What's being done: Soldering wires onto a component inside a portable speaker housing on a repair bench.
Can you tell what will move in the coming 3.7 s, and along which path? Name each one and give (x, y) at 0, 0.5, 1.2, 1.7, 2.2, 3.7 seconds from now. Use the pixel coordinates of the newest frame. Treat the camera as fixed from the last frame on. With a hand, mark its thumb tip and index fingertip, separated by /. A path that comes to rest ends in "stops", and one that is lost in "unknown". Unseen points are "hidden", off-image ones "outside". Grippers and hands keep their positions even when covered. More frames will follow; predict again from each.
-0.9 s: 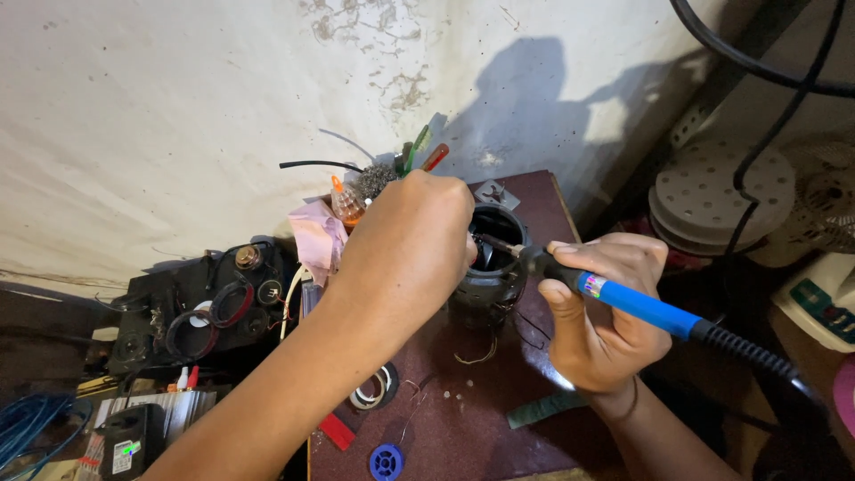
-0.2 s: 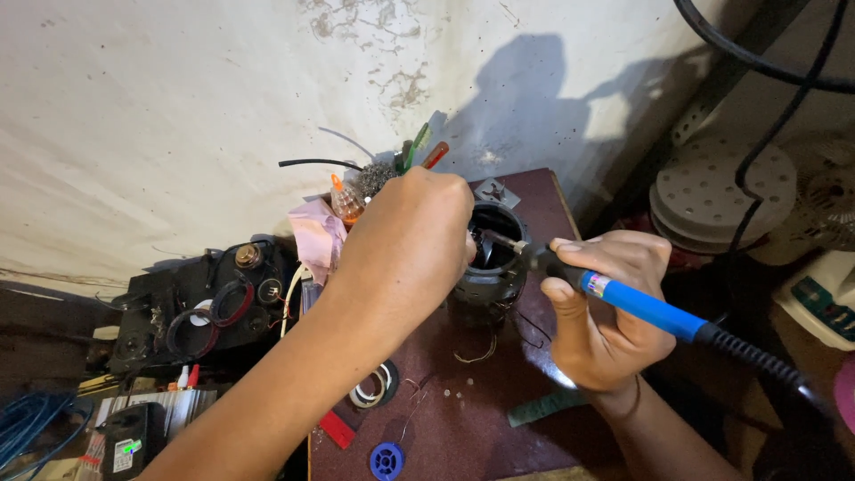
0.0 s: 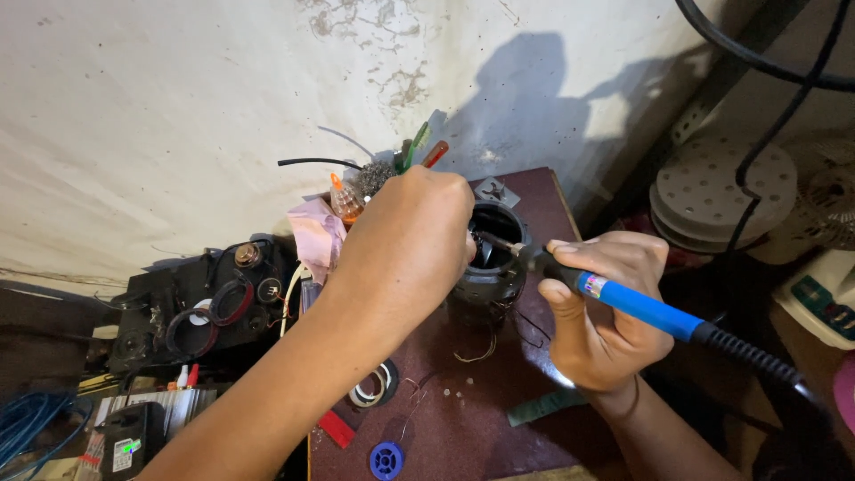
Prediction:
blue soldering iron: (604, 290) (602, 289) (600, 289) (610, 292) (718, 327) (696, 306)
right hand: (548, 280)/(560, 262) (548, 281)/(558, 261) (547, 279)/(556, 262) (556, 281)/(565, 261) (650, 308)/(670, 286) (630, 280)/(648, 263)

